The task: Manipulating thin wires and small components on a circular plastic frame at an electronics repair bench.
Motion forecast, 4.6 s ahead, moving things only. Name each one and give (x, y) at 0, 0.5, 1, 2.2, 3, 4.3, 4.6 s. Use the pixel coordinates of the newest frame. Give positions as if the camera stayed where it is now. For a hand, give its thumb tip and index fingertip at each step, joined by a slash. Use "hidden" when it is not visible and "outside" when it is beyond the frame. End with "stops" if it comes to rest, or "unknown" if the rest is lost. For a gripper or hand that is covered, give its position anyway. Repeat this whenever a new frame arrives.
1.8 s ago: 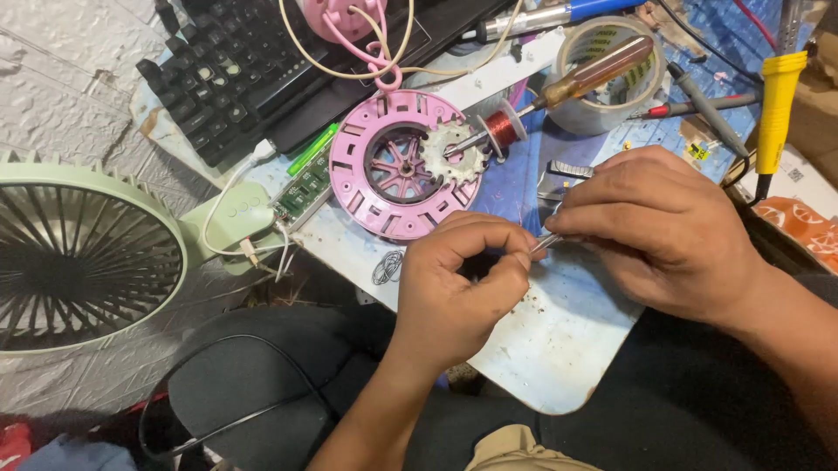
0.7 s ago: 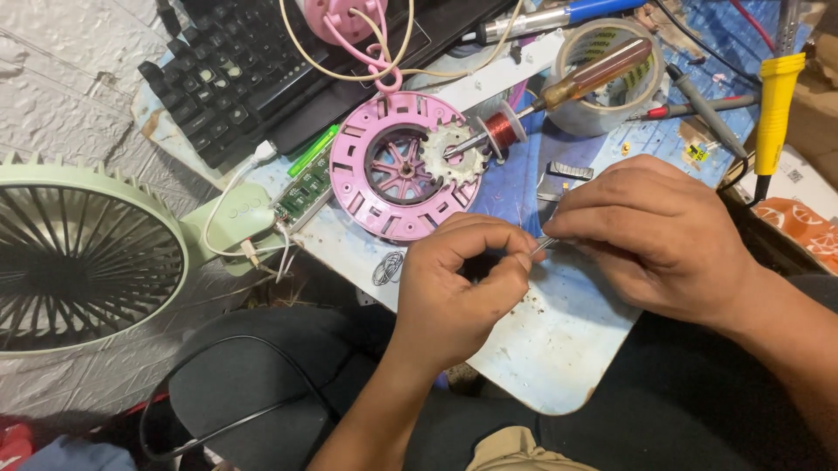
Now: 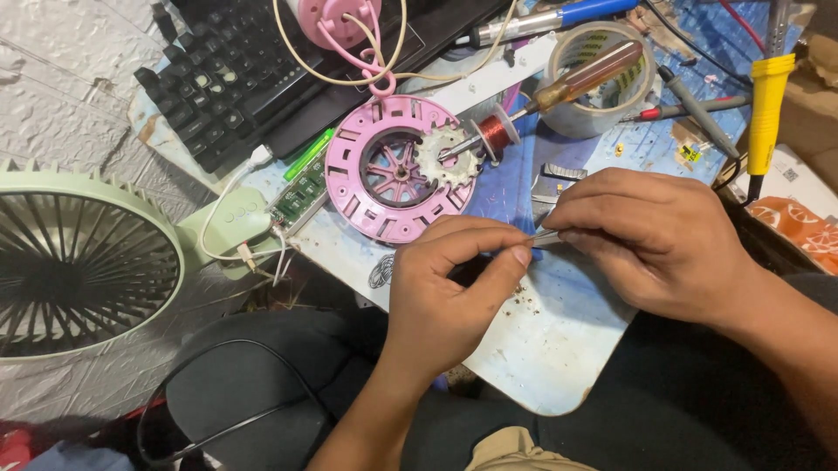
metal tweezers with pink grip: (547, 238) (548, 238) (542, 241) (583, 266) (577, 259) (600, 265) (594, 269)
small component with thin wire: (528, 242) (527, 244) (522, 245) (528, 253) (531, 255) (536, 249) (536, 257)
left hand: (523, 251)/(527, 244) (519, 250)/(523, 244) (508, 246)/(519, 251) (515, 255)/(524, 260) stops
right hand: (566, 234)/(550, 223) (566, 233)/(550, 222) (559, 237)/(544, 225) (547, 259)/(533, 248) (542, 250)/(546, 255) (542, 257)/(541, 238) (546, 253)/(546, 255)

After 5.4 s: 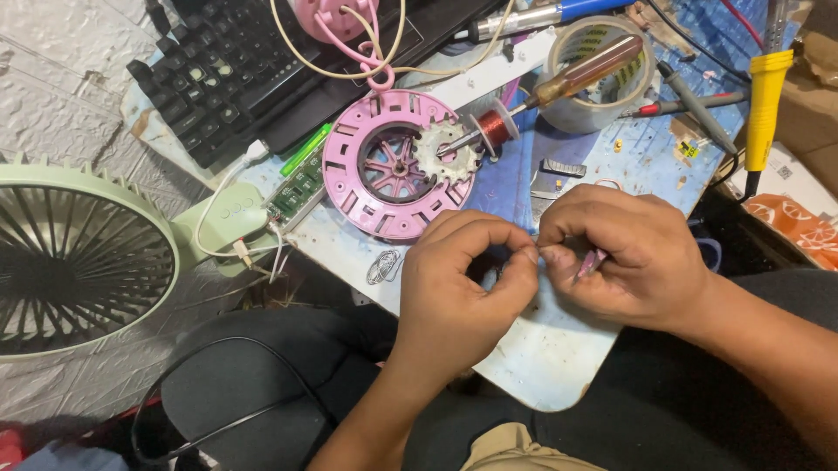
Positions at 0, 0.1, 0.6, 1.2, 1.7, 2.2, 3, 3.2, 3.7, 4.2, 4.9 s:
metal tweezers with pink grip: (589, 263) (588, 262) (606, 243) (600, 267) (601, 244) (558, 230) (538, 234) (538, 234) (539, 235) stops
small component with thin wire: (538, 251) (537, 251) (537, 253) (538, 256) (531, 251) (525, 245) (518, 244) stops
left hand: (523, 255)/(527, 255) (521, 259)/(525, 254) (515, 260)/(521, 260) (521, 259)/(525, 263) (511, 261)/(518, 267) (503, 252)/(516, 250) (505, 248)/(520, 243) stops
right hand: (548, 246)/(552, 252) (549, 249)/(549, 252) (558, 237)/(560, 248) (549, 256)/(550, 254) (581, 262)/(570, 222) (580, 227)/(546, 194) (553, 238)/(534, 211) (555, 233)/(533, 211) (555, 237)/(536, 214) (571, 228)/(539, 219) (578, 239)/(544, 219)

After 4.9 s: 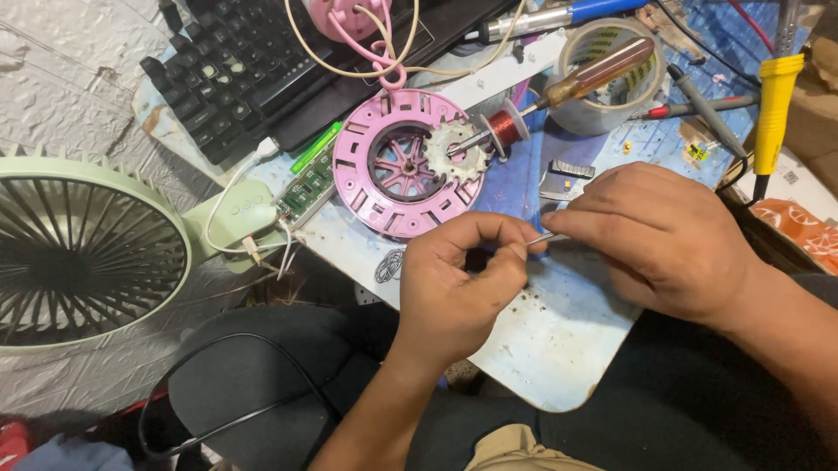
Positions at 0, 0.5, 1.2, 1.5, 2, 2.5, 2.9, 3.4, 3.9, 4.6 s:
metal tweezers with pink grip: (550, 238) (551, 240) (548, 240) (547, 241) (548, 241) (552, 241) (599, 258) (603, 284) (623, 261) (619, 298)
small component with thin wire: (525, 245) (525, 248) (526, 248) (526, 249) (529, 248) (533, 250) (545, 250) stops
left hand: (516, 249)/(526, 252) (514, 248)/(523, 255) (521, 246)/(526, 252) (523, 246)/(528, 252) (523, 247)/(530, 252) (526, 248)/(535, 255) (525, 252)/(541, 251) (534, 260)/(543, 258) (535, 261)/(547, 261) (532, 262)/(540, 263)
right hand: (585, 239)/(551, 219) (592, 237)/(553, 216) (576, 247)/(553, 219) (580, 248)/(553, 222) (575, 251)/(557, 224) (583, 247)/(559, 224) (564, 253)/(567, 226) (567, 261)/(554, 244) (586, 243)/(586, 251) (562, 271)/(557, 246)

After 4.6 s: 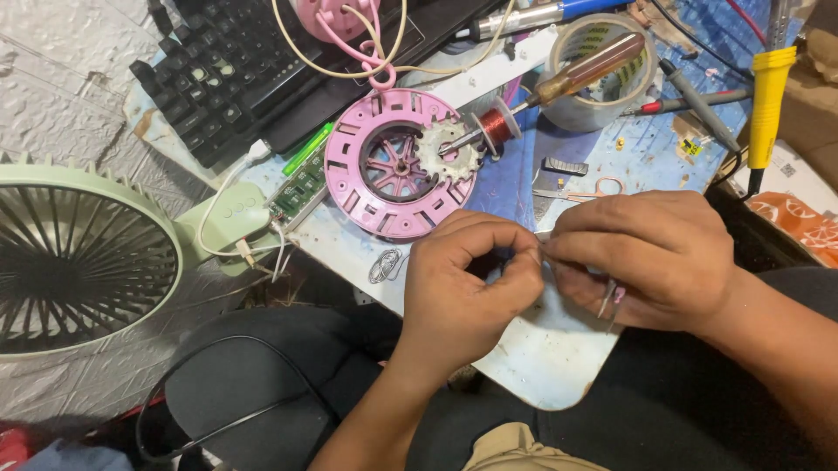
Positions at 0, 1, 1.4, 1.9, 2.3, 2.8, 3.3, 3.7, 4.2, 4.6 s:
metal tweezers with pink grip: (613, 297) (619, 285) (606, 285) (607, 278) (605, 268) (615, 284) (621, 270) (609, 297) (612, 300) (601, 295)
right hand: (556, 270)/(550, 245) (560, 259)/(552, 239) (560, 257)/(552, 241) (561, 250)/(559, 242) (560, 249)/(559, 252) (555, 259)/(544, 242) (573, 251)/(555, 244) (553, 266)/(541, 247) (554, 268)/(547, 245) (553, 259)/(543, 244)

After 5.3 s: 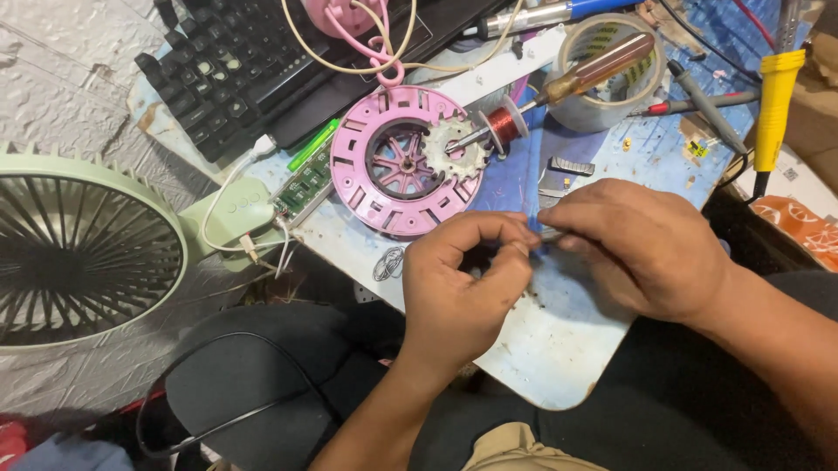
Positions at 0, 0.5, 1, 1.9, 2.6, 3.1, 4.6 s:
left hand: (513, 252)/(526, 254) (513, 252)/(516, 253) (518, 249)/(521, 250) (519, 249)/(522, 253) (515, 246)/(529, 237) stops
right hand: (568, 243)/(550, 213) (569, 227)/(549, 211) (564, 237)/(549, 214) (565, 242)/(548, 219) (574, 241)/(550, 221) (585, 250)/(550, 221) (573, 249)/(553, 217)

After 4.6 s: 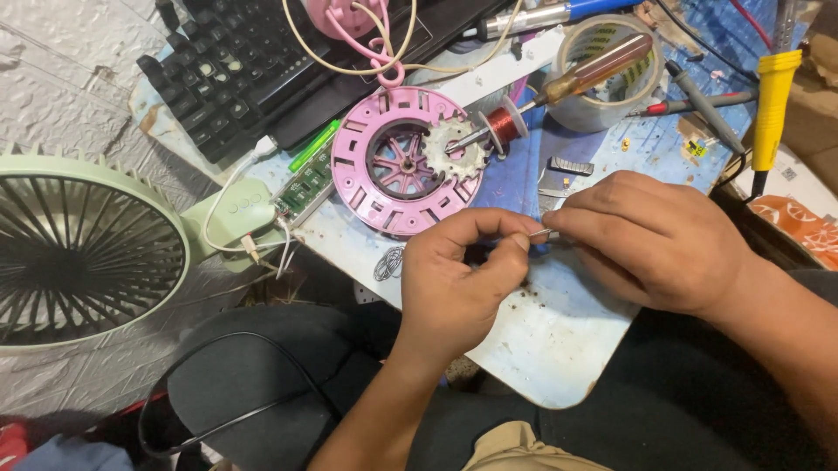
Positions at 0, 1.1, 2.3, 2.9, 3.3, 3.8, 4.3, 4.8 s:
metal tweezers with pink grip: (545, 234) (595, 279) (618, 261) (616, 278) (611, 277) (603, 269) (622, 246) (610, 275)
small component with thin wire: (528, 237) (536, 241) hidden (546, 246) stops
left hand: (519, 239)/(533, 233) (527, 247)/(533, 252) (532, 249)/(541, 253) stops
right hand: (572, 247)/(552, 216) (565, 260)/(545, 235) (575, 250)/(566, 239) (556, 258)/(555, 238) (556, 254)/(552, 240) (556, 260)/(551, 239) (576, 233)/(565, 221) (561, 252)/(549, 239)

